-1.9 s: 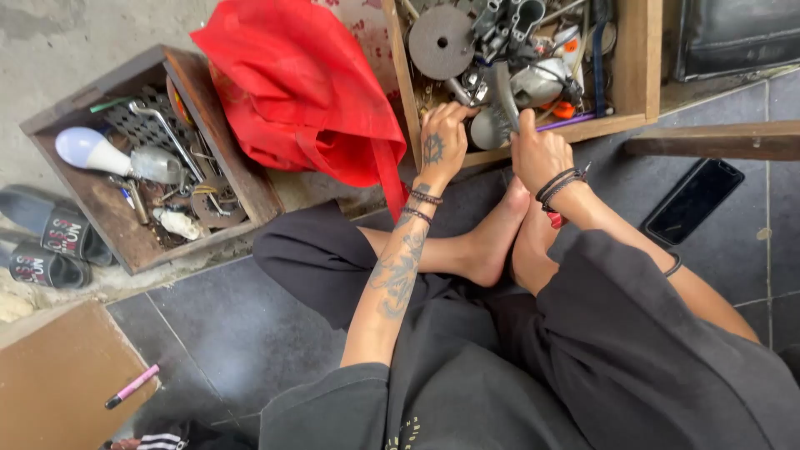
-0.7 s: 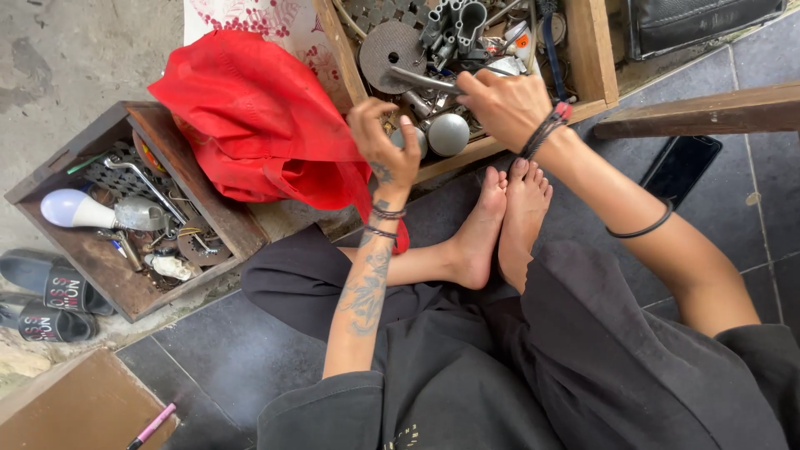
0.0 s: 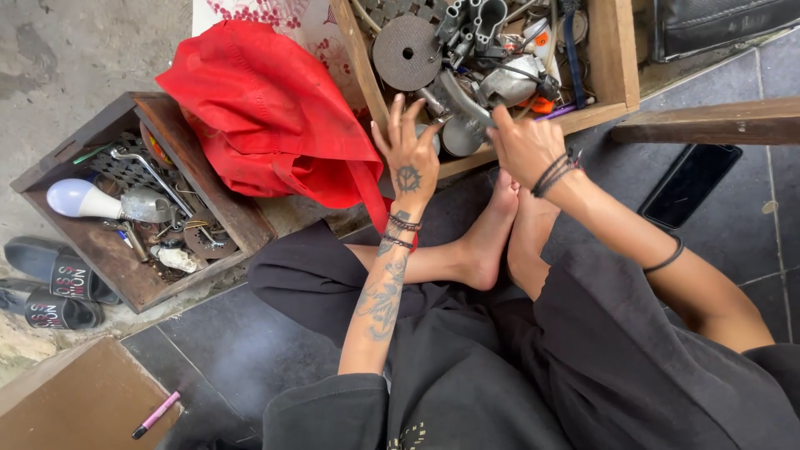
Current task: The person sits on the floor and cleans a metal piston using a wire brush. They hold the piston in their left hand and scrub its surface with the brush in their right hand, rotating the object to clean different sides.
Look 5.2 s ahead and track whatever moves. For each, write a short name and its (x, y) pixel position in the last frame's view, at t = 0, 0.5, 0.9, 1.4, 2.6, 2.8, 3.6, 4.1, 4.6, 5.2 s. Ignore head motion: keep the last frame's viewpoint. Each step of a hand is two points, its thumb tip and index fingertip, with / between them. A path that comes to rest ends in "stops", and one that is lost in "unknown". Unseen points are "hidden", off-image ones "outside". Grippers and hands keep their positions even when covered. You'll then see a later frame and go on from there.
wire brush with red handle: (475, 110) (460, 94) (463, 99) (467, 119) (459, 153) (445, 148) (443, 185) (448, 167) (448, 159) (463, 116)
right hand: (494, 135)/(506, 126) (476, 105)/(487, 96) (480, 111)/(491, 105) (487, 128)/(499, 108) (491, 145)/(503, 134) (480, 130)/(494, 122) (500, 170)/(508, 161) (492, 149)/(504, 130) (491, 149)/(503, 130) (497, 106)/(511, 99)

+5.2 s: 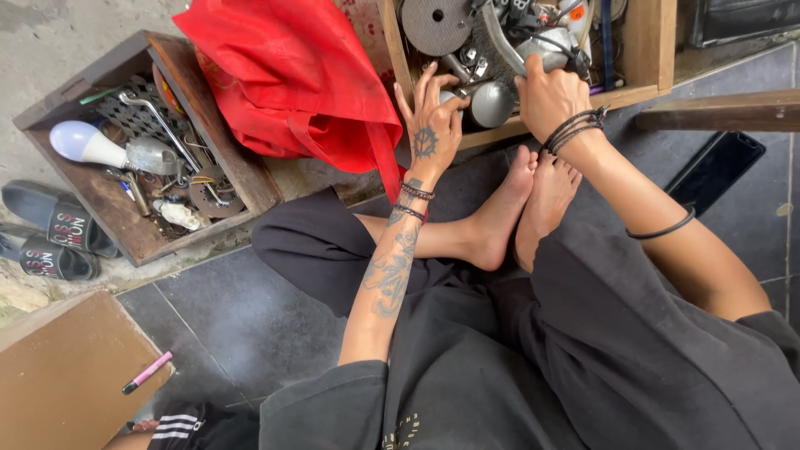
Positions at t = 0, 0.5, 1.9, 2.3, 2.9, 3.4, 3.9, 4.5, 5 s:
wire brush with red handle: (512, 60) (627, 14) (607, 36) stops
small blue brush: (608, 40) hidden (610, 0) outside (621, 18) (572, 76) (530, 110) (540, 86) (539, 116)
left hand: (453, 112)/(467, 111) (453, 108)/(467, 89) (454, 108)/(468, 94) (452, 109)/(468, 95) (453, 110)/(470, 93) (441, 105)/(463, 92) (446, 104)/(466, 97) (453, 104)/(469, 101) (454, 108)/(470, 106)
right hand: (524, 80)/(538, 74) (628, 46)/(640, 14) (612, 49)/(611, 34) (638, 14)/outside (642, 45)/(637, 2) (553, 117)/(577, 75) (523, 113)/(524, 96) (533, 85)/(543, 83) (520, 108)/(527, 105)

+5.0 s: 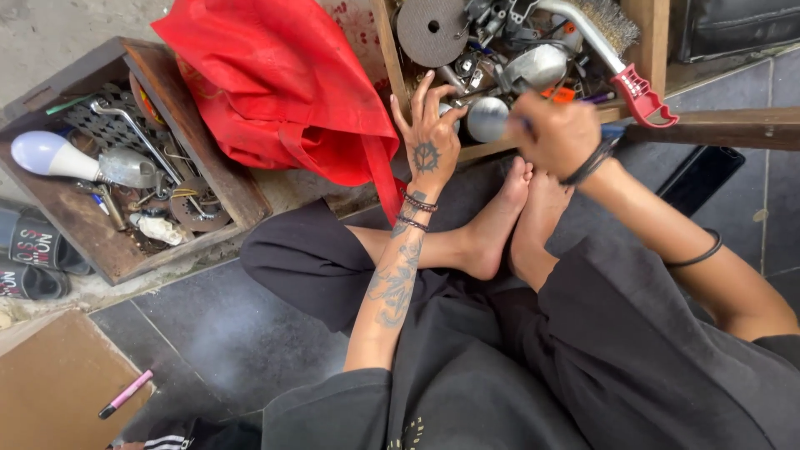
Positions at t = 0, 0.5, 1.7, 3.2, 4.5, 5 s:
small blue brush: (538, 127) (504, 146) (573, 102) (526, 115) (559, 100) (559, 100)
left hand: (450, 118)/(466, 116) (449, 117)/(464, 115) (483, 145)/(484, 110) (448, 85)/(448, 66) (437, 142)/(436, 102) (456, 140)/(443, 106)
right hand: (518, 118)/(525, 116) (500, 149)/(504, 142) (569, 105)/(577, 99) (511, 118)/(509, 116) (658, 198)/(701, 181) (609, 77)/(626, 26)

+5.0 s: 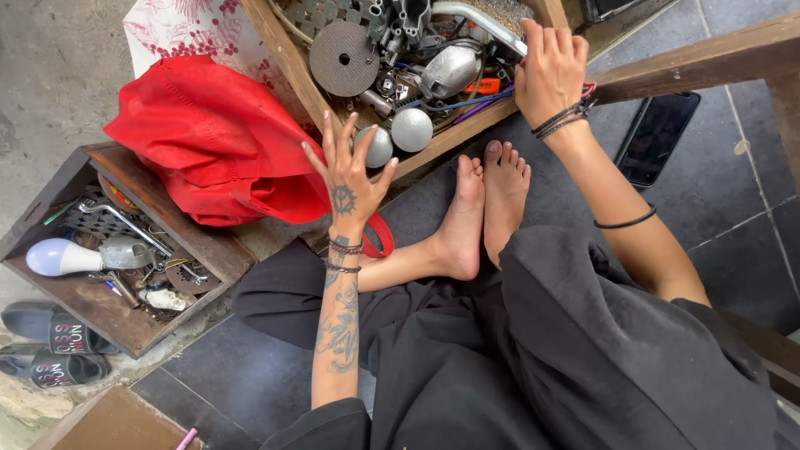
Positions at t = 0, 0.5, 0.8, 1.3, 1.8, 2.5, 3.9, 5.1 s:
wire brush with red handle: (510, 40) (505, 40) (458, 77) (438, 120) (442, 114) (420, 87) (475, 64) (504, 58)
round metal piston: (374, 146) (374, 146) (374, 146) (374, 146) (374, 146) (374, 146) (374, 146) (412, 124)
left hand: (399, 158)/(379, 129) (390, 139)/(390, 130) (386, 140)/(392, 120) (391, 141)/(398, 128) (380, 143)/(396, 131) (369, 148)/(370, 134) (382, 131)/(366, 97) (427, 143)/(397, 76)
right hand: (528, 65)/(524, 18) (518, 67)/(521, 34) (472, 113)/(474, 91) (462, 153)/(465, 137) (470, 141)/(473, 125) (443, 121)/(442, 98) (488, 111)/(492, 91) (513, 109)/(517, 88)

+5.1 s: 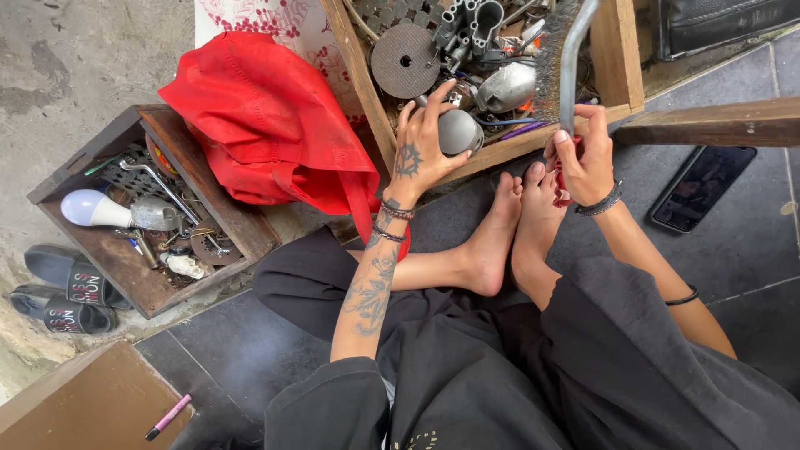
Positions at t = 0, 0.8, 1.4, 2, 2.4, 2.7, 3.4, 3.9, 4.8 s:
wire brush with red handle: (568, 81) (521, 121) (486, 121) (481, 124) (481, 76) (478, 89) (463, 116) (456, 118) (486, 98)
round metal piston: (458, 131) (468, 138) (468, 141) (464, 142) (463, 145) (468, 144) stops
left hand: (467, 153)/(451, 81) (478, 161)/(449, 111) (486, 172)/(455, 125) (487, 173)/(454, 127) (477, 174)/(448, 132) (480, 176)/(451, 132) (476, 171)/(454, 134) (468, 162)/(455, 131) (477, 171)/(457, 132)
right hand: (562, 133)/(570, 113) (530, 163)/(531, 137) (514, 165)/(500, 123) (511, 172)/(497, 131) (507, 101)/(505, 77) (490, 116)/(495, 102) (488, 161)/(476, 122) (480, 151)/(470, 113) (504, 131)/(497, 86)

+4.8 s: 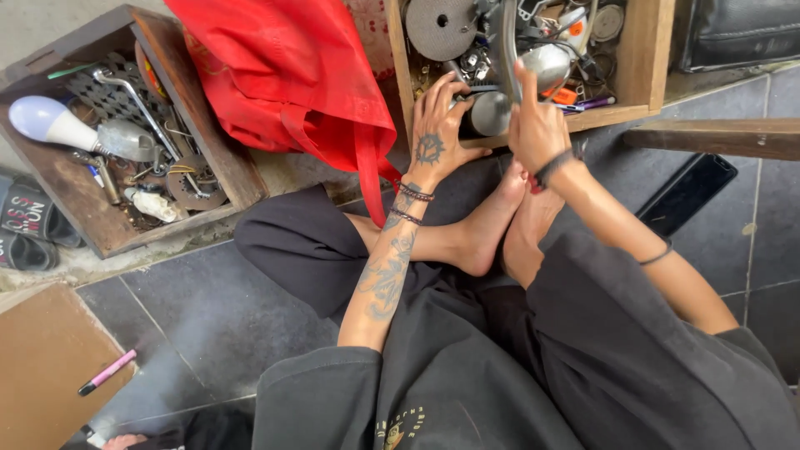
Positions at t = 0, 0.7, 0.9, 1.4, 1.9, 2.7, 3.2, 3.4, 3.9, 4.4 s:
wire brush with red handle: (511, 72) (513, 79) (523, 90) (513, 107) (513, 73) (499, 101) (498, 104) (499, 50) (490, 56) (492, 55)
right hand: (522, 111)/(527, 61) (534, 108)/(528, 65) (545, 117)/(538, 81) (534, 127)/(524, 99) (517, 96)/(535, 81) (504, 126)/(518, 112) (503, 129)/(519, 110) (503, 71)/(517, 60) (492, 78)/(505, 65) (496, 77)/(509, 66)

